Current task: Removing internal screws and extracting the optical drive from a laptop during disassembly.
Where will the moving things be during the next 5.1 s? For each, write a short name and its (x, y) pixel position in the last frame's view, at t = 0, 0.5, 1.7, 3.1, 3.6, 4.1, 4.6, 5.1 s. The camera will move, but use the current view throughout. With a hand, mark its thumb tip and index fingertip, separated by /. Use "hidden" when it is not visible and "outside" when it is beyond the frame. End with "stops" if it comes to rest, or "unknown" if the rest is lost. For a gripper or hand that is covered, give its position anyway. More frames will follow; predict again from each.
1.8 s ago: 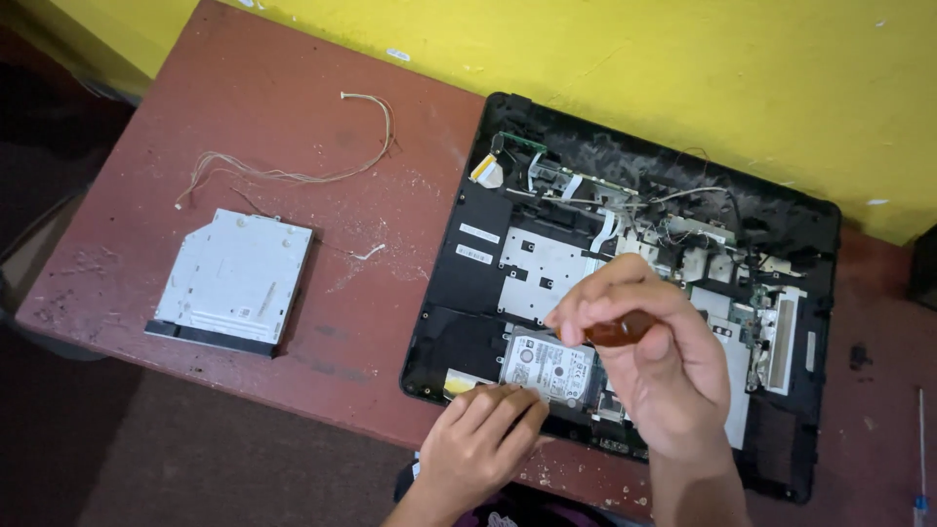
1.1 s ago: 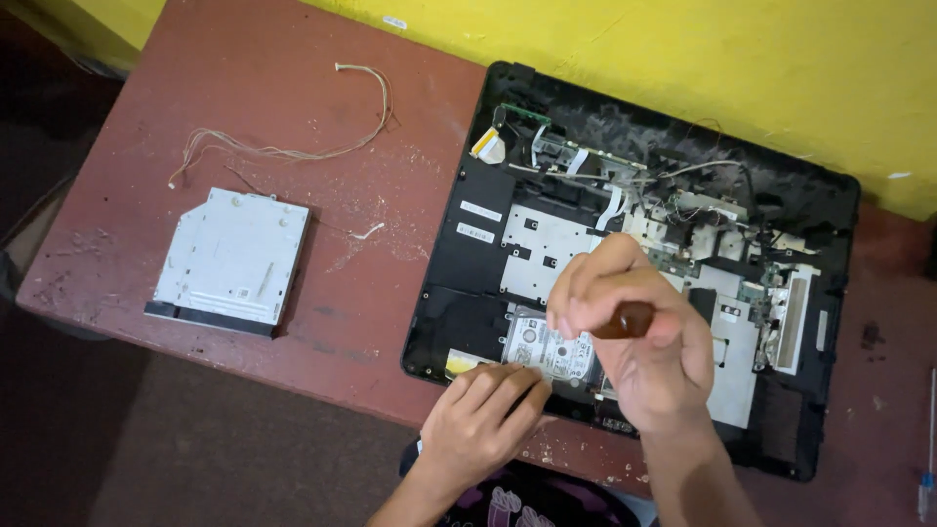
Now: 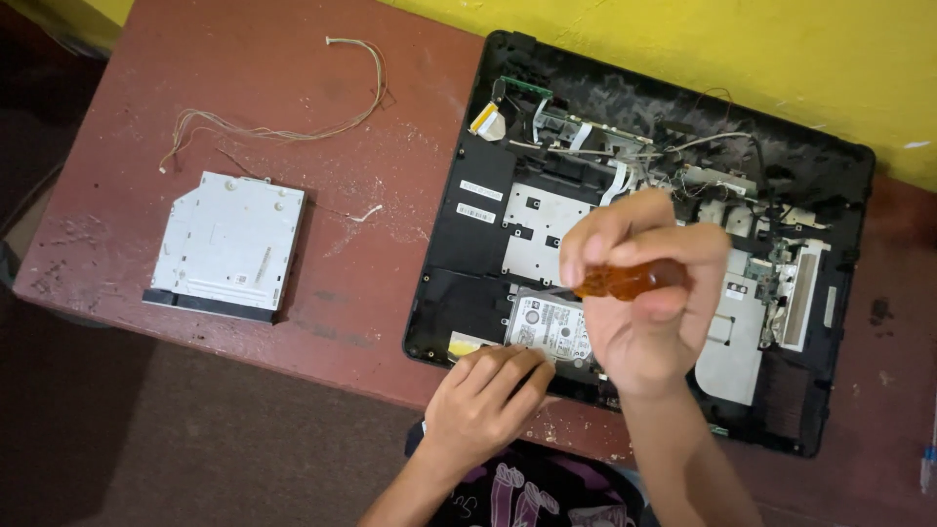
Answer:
orange-handled screwdriver: (615, 280) (636, 264) (636, 319) (627, 290) (607, 309) (629, 311) (641, 283) (606, 302)
right hand: (662, 294)/(622, 267) (676, 259)/(636, 236) (683, 304)/(587, 344) (675, 301)/(604, 245) (630, 331)/(570, 298) (618, 344)/(626, 291) (666, 301)/(599, 235) (618, 329)/(575, 284)

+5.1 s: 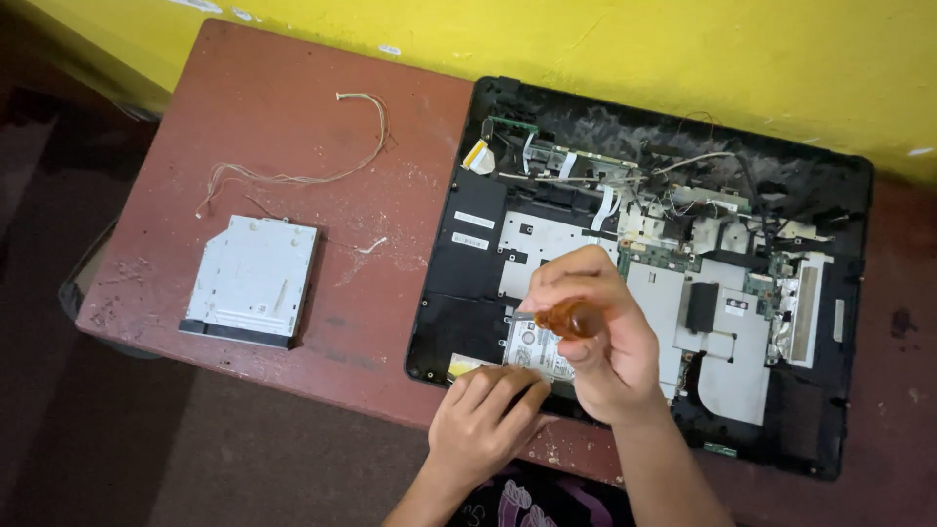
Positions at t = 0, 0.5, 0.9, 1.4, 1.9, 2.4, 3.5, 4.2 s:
orange-handled screwdriver: (567, 318) (587, 306) (581, 318) (573, 328) (578, 323) (566, 331) (568, 326) (589, 323)
right hand: (575, 342)/(541, 303) (605, 320)/(593, 279) (557, 340)/(552, 298) (577, 345)/(626, 311) (558, 335)/(619, 299) (546, 354)/(603, 324) (567, 339)/(615, 324) (586, 338)/(653, 322)

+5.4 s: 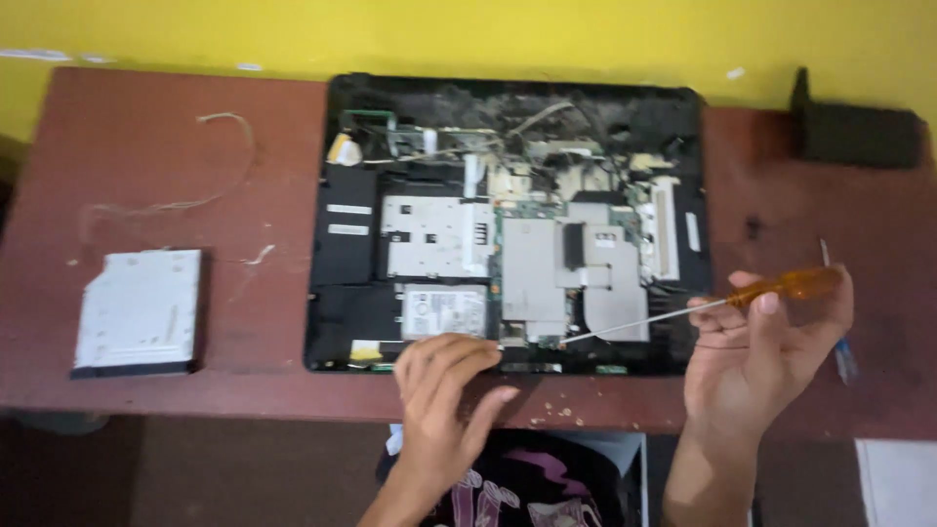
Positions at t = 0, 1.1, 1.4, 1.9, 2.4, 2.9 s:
orange-handled screwdriver: (732, 299) (918, 411) outside stops
left hand: (514, 385)/(495, 356) (688, 362)/(689, 367) (766, 362)/(777, 367) (811, 305)/(815, 313) (826, 318)/(836, 338) (809, 310)/(823, 326)
right hand: (769, 299)/(832, 273) (931, 443)/outside outside stops

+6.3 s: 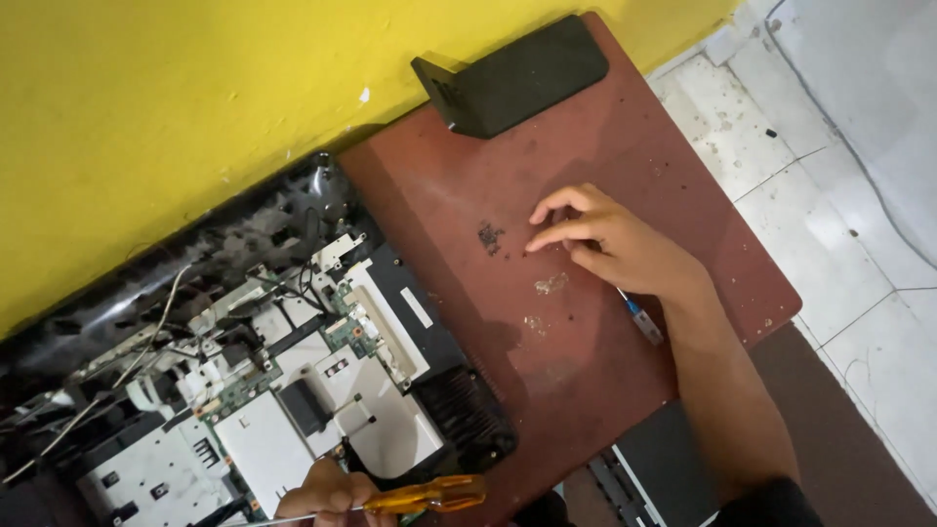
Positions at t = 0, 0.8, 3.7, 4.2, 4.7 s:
orange-handled screwdriver: (384, 504) outside (595, 519) (579, 518) (553, 516)
left hand: (328, 510)/(345, 495) outside (439, 470)/(431, 487) unknown
right hand: (571, 243)/(527, 255) (603, 273)/(556, 301) (614, 306)/(578, 319) (613, 304)/(584, 316) (627, 282)/(610, 284)

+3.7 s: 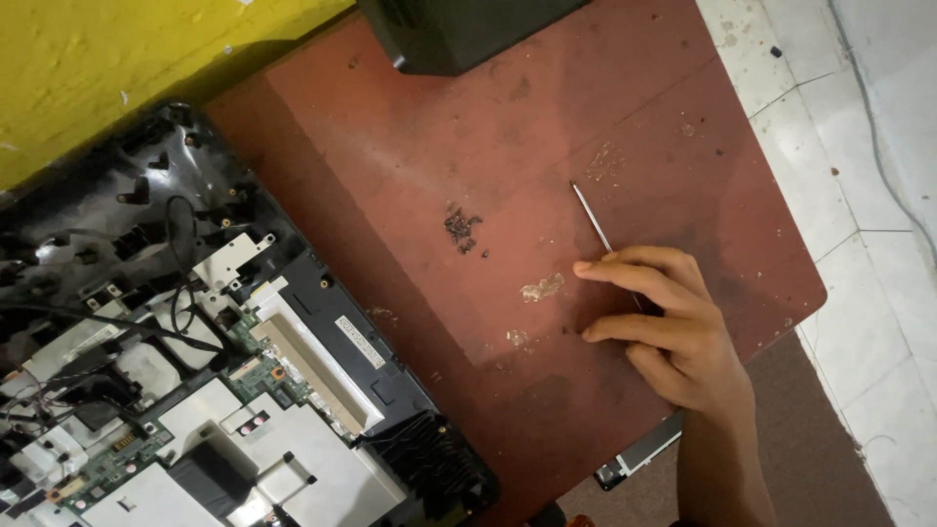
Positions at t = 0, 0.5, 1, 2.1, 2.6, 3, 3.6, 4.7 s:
orange-handled screwdriver: (580, 521) outside outside outside outside outside outside outside
right hand: (632, 320)/(585, 337) (635, 324)/(593, 335) (662, 304)/(637, 304) outside outside outside outside outside

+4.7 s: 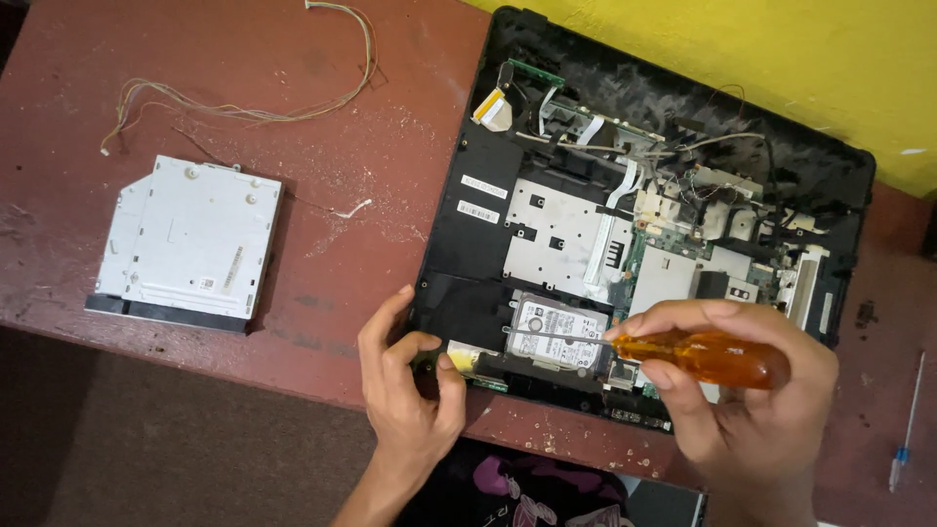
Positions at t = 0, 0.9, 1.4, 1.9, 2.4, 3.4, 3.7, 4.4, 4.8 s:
orange-handled screwdriver: (674, 351) (596, 408) (630, 430) (619, 427) (693, 383) (651, 379) (629, 400) (632, 408) (635, 411)
left hand: (437, 353)/(432, 343) (403, 347)/(398, 340) (416, 346)/(402, 332) (419, 348)/(405, 333) (435, 349)/(435, 333) (437, 355)/(446, 338) stops
right hand: (660, 352)/(691, 307) (565, 394)/(563, 416) (654, 479)/(608, 391) (634, 436)/(569, 424) (681, 411)/(655, 436) (707, 386)/(630, 363) (638, 430)/(610, 391) (636, 420)/(572, 396) (620, 469)/(633, 377)

